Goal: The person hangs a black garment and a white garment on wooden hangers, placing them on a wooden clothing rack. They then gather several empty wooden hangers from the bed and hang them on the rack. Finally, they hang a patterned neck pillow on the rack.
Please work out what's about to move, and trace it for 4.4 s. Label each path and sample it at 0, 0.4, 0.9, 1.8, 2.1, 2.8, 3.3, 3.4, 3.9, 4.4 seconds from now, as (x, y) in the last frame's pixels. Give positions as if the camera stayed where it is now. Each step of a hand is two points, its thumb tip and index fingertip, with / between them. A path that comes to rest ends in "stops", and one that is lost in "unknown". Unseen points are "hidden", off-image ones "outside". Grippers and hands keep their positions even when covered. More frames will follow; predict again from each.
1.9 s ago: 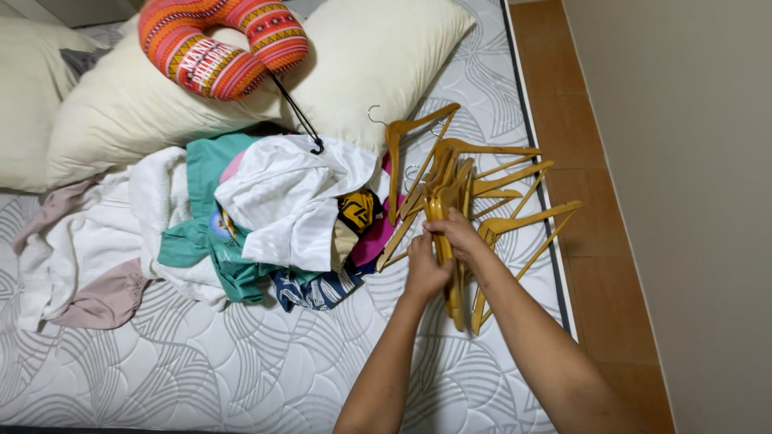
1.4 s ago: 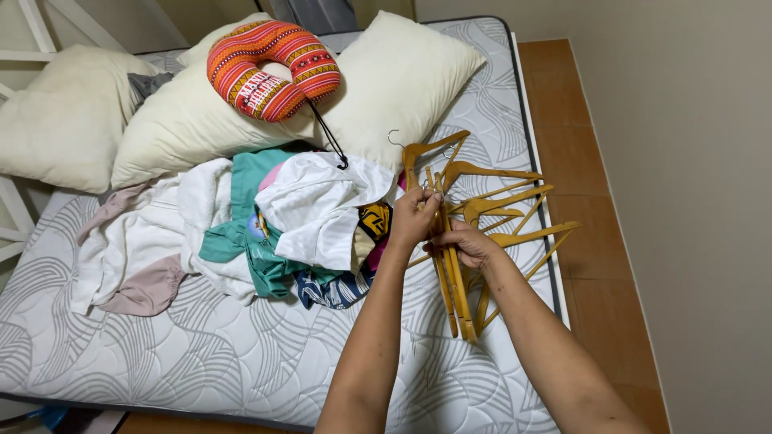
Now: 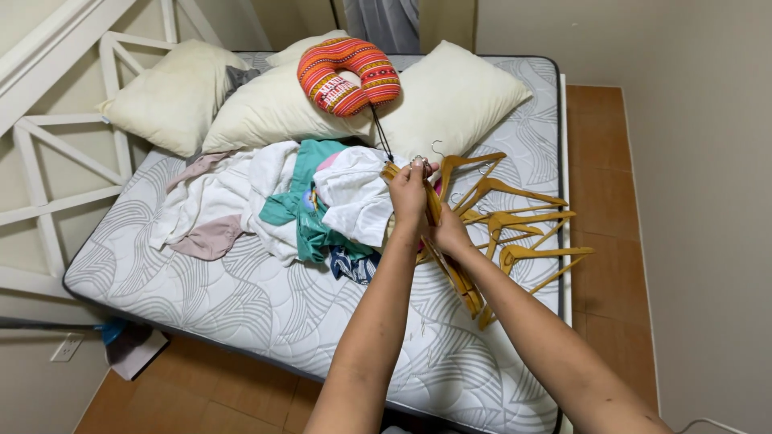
bunch of wooden hangers: (439, 235) (438, 233) (426, 239) (292, 326) (231, 384) outside outside outside outside outside
left hand: (416, 161)/(427, 163) (411, 152)/(409, 175) (379, 170)/(388, 182) (201, 260)/(221, 270) (112, 338)/(127, 345) outside outside outside outside outside
right hand: (420, 225)/(433, 208) (424, 226)/(428, 202) (406, 237)/(414, 211) (255, 321)/(273, 290) (197, 397)/(208, 356) outside outside outside outside outside

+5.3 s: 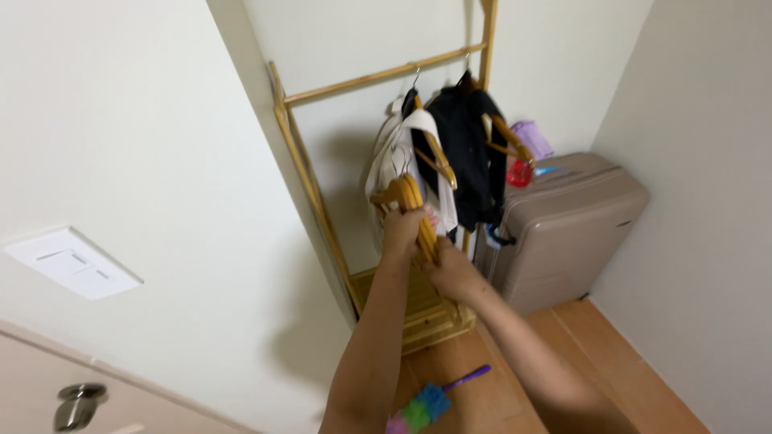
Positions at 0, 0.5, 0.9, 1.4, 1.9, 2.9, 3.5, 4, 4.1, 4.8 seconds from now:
bunch of wooden hangers: (417, 219) (409, 191) (394, 147) (391, 162) (385, 160) (337, 147) (349, 142) (385, 175) stops
left hand: (426, 208)/(425, 207) (403, 174)/(403, 175) (388, 128)/(389, 133) (380, 139)/(381, 146) (379, 152)/(372, 153) (352, 177)/(328, 158) (361, 167)/(331, 156) (416, 179)/(382, 163) (444, 183)/(409, 164) (703, 324)/(651, 259)
right hand: (420, 259)/(434, 245) (401, 224)/(414, 215) (385, 169)/(392, 167) (380, 183)/(381, 173) (372, 191)/(365, 176) (339, 201)/(340, 187) (347, 221)/(349, 181) (390, 231)/(409, 182) (412, 229)/(440, 179) (606, 326)/(687, 291)

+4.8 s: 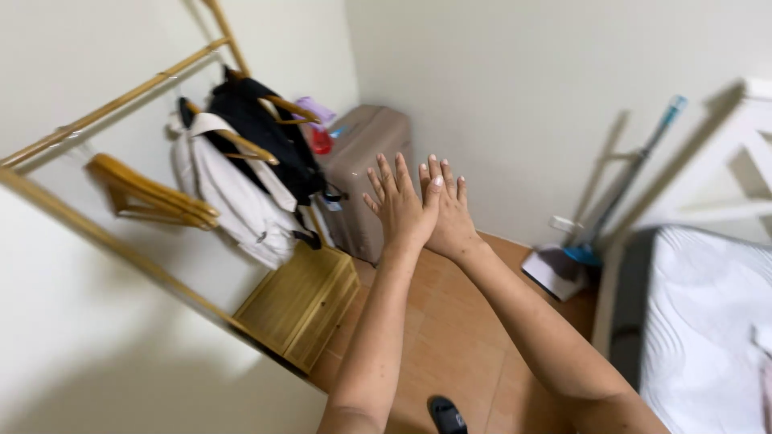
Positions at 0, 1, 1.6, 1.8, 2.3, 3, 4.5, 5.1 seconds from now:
left hand: (439, 179)/(397, 156) outside unknown
right hand: (400, 218)/(426, 165) outside unknown

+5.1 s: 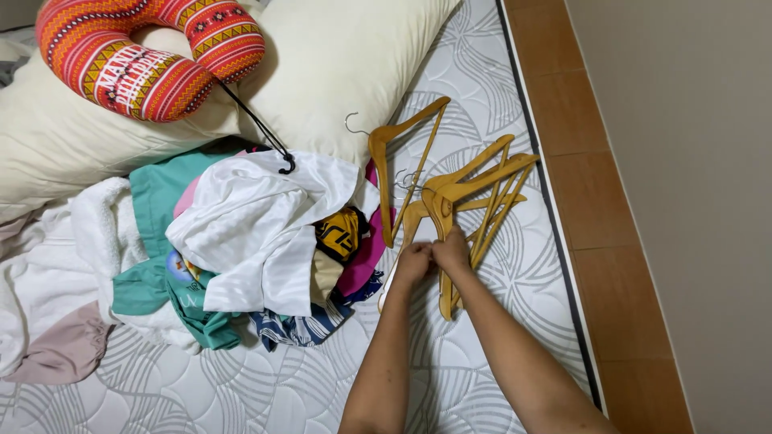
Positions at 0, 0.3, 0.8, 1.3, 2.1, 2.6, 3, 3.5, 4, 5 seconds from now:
bunch of wooden hangers: (461, 205) (456, 234) (441, 253) (412, 285) (151, 358) outside outside outside outside outside
left hand: (431, 245)/(432, 242) (426, 198)/(427, 187) (450, 217)/(468, 213) (378, 318)/(387, 281) outside outside outside outside outside outside
right hand: (436, 241)/(449, 231) (439, 268)/(443, 251) (437, 306)/(432, 269) (399, 388)/(406, 343) outside outside outside outside outside outside

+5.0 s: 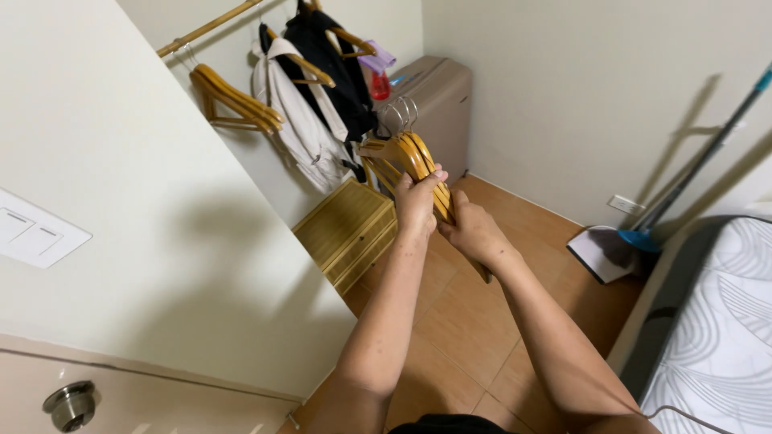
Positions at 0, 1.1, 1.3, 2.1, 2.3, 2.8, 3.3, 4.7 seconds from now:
bunch of wooden hangers: (414, 166) (302, 108) (292, 100) (251, 78) (246, 75) (249, 81) (246, 80) (277, 89)
left hand: (439, 172)/(432, 162) (337, 92)/(304, 100) (328, 83)/(299, 92) (279, 57)/(240, 66) (272, 56)/(234, 67) (273, 67)/(238, 79) (278, 65)/(238, 72) (317, 74)/(285, 66)
right hand: (443, 225)/(452, 202) (340, 132)/(344, 119) (331, 125)/(336, 110) (281, 91)/(281, 81) (281, 93)/(279, 84) (280, 90)/(281, 80) (284, 108)/(281, 94) (300, 112)/(300, 75)

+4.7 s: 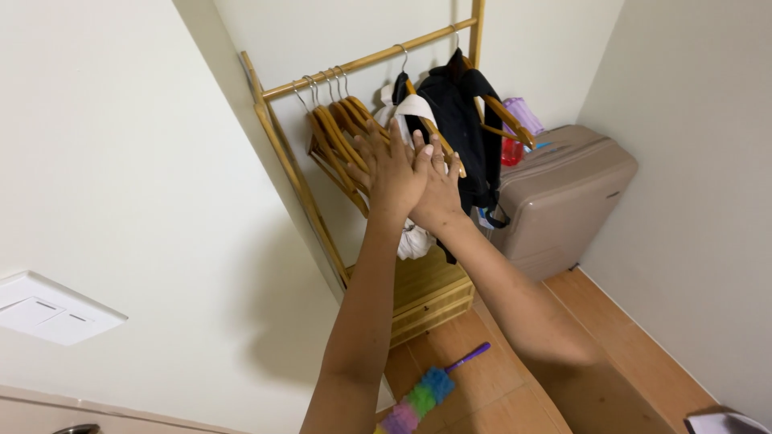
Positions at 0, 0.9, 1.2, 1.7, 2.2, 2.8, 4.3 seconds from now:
left hand: (428, 146)/(389, 121) (668, 288)/(614, 229) outside/(728, 316) outside unknown
right hand: (387, 189)/(405, 138) (568, 306)/(612, 246) (659, 385)/(734, 335) outside unknown

